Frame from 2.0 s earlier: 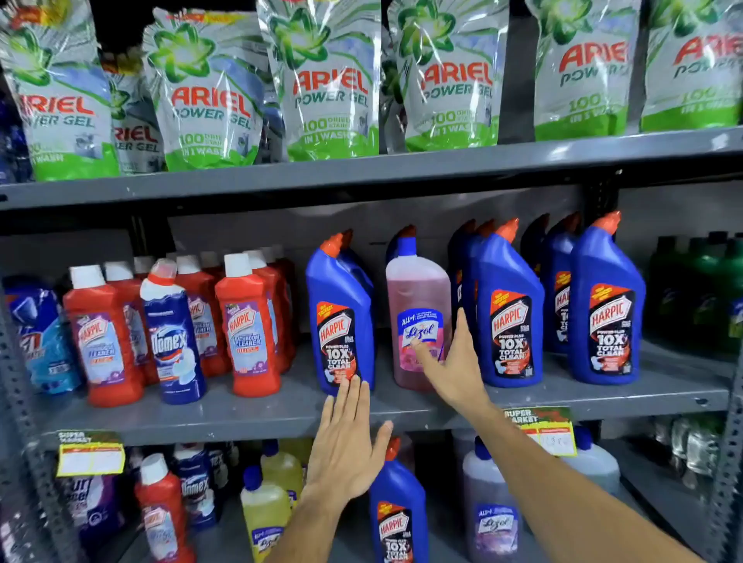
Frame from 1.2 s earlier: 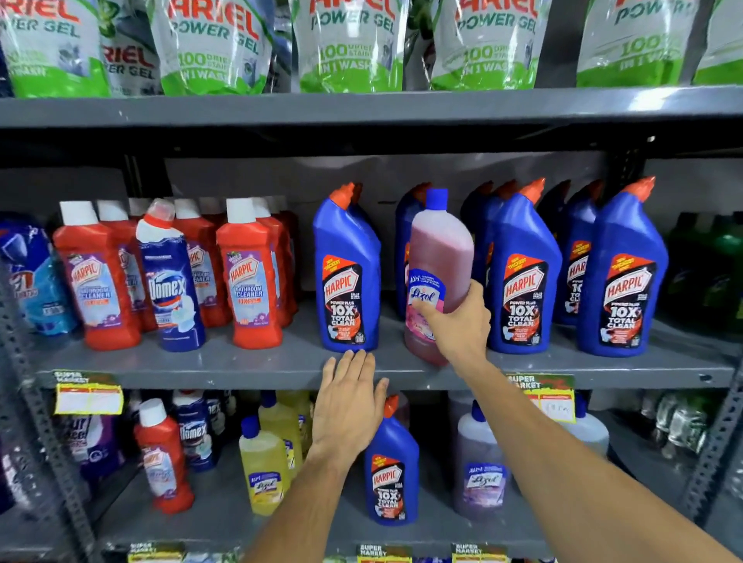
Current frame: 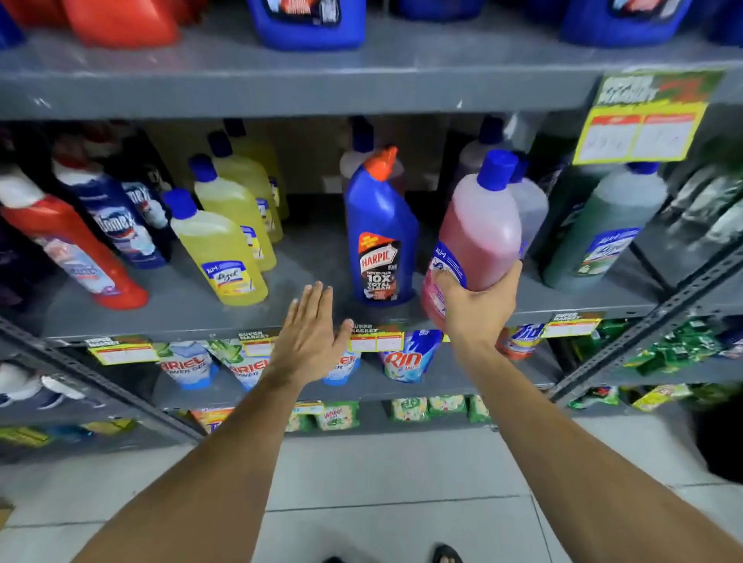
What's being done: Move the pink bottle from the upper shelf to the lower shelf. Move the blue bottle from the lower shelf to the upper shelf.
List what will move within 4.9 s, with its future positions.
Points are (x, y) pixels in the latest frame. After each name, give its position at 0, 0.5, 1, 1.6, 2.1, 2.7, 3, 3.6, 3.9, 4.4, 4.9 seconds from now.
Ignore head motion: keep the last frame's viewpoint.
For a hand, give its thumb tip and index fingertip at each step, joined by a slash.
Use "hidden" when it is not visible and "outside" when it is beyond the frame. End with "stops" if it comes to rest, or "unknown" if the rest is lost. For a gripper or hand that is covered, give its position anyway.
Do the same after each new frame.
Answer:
pink Lizol bottle: (474, 244) (447, 237) (446, 228) stops
blue Harpic bottle with orange cap: (381, 234) (381, 234) (381, 234) (381, 234) (373, 231) (382, 238) (382, 242) outside outside outside outside
left hand: (347, 318)/(325, 284) (345, 319)/(328, 291) (343, 318)/(327, 290) (343, 320)/(329, 291) (336, 321)/(318, 290) (336, 320)/(319, 290) (334, 318)/(313, 287) (281, 120)/(207, 29) (323, 60)/(262, 24) (320, 58)/(264, 33) (320, 60)/(267, 38)
right hand: (439, 269)/(488, 249) (420, 278)/(458, 264) (417, 289)/(445, 283) (385, 288)/(416, 257) (376, 254)/(402, 192) (377, 280)/(404, 230) (379, 285)/(404, 232) outside outside outside (464, 8)/outside

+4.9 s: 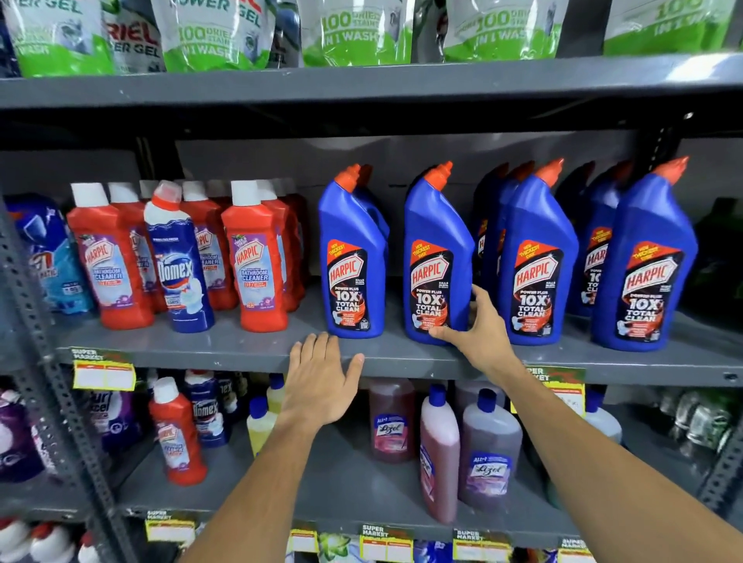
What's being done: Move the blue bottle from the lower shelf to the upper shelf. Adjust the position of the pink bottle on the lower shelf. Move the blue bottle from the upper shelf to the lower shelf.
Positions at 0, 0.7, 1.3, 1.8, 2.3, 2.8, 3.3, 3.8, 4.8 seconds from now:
pink Lizol bottle: (439, 456) (439, 456) (437, 445) (409, 440) (398, 437) (398, 435) (395, 454) stops
blue Harpic bottle with orange cap: (438, 258) (434, 333) stops
left hand: (356, 353)/(332, 334) (358, 361)/(330, 327) (353, 508)/(336, 467) (340, 518)/(323, 484) (340, 517)/(323, 482) (341, 517)/(324, 483) (340, 515)/(322, 481) (231, 449)/(202, 412) (131, 352)/(123, 325)
right hand: (429, 333)/(460, 289) (434, 341)/(472, 306) (413, 471)/(455, 441) (399, 480)/(421, 450) (393, 485)/(407, 450) (393, 481)/(405, 449) (396, 505)/(411, 482) (293, 443)/(295, 410) (165, 299)/(201, 262)

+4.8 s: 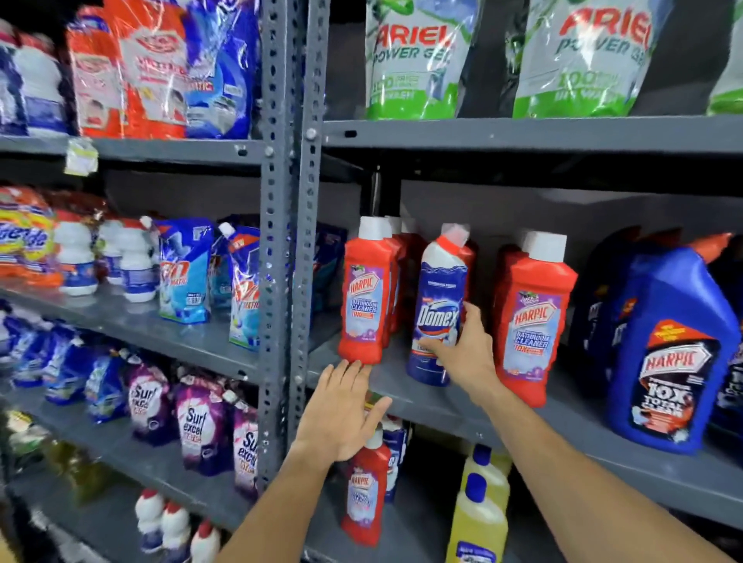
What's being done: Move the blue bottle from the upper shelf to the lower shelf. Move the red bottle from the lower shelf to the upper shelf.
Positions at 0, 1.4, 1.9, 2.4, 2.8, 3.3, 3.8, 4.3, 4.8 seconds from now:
dark blue Domex bottle: (439, 308) (405, 503) (402, 474) (410, 477) stops
red Harpic bottle with white cap: (366, 488) (366, 488) (366, 488) (366, 488) (367, 477) (396, 511) (406, 411) (437, 306) (438, 302)
left hand: (385, 397)/(366, 360) (356, 560)/(331, 516) outside/(328, 525) outside/(329, 527) outside/(328, 527) (343, 545)/(326, 506) (332, 438)/(309, 400) (370, 392)/(352, 360) (370, 392)/(355, 364)
right hand: (417, 344)/(452, 310) (392, 542)/(419, 501) (400, 505)/(430, 478) (375, 548)/(397, 524) (356, 504)/(375, 477) (385, 546)/(400, 513) (397, 451)/(410, 416) (427, 328)/(447, 301) (424, 367)/(453, 324)

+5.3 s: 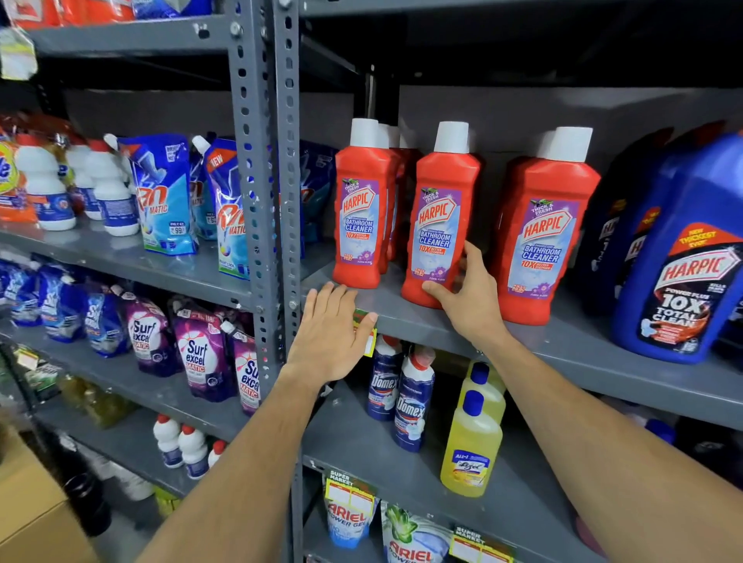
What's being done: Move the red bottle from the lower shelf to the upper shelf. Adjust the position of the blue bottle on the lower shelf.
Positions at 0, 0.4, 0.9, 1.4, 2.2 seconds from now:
dark blue Domex bottle: (413, 399) (413, 399) (413, 399) (418, 392) (375, 394)
red Harpic bottle with white cap: (440, 218) (441, 238) (441, 238) (441, 238) hidden
left hand: (367, 315)/(353, 289) (365, 329)/(334, 287) (350, 469)/(331, 432) (347, 473)/(326, 446) (348, 472)/(327, 443)
right hand: (424, 286)/(457, 244) (432, 305)/(467, 274) (394, 434)/(427, 399) (404, 424)/(428, 404) (366, 427)/(386, 406)

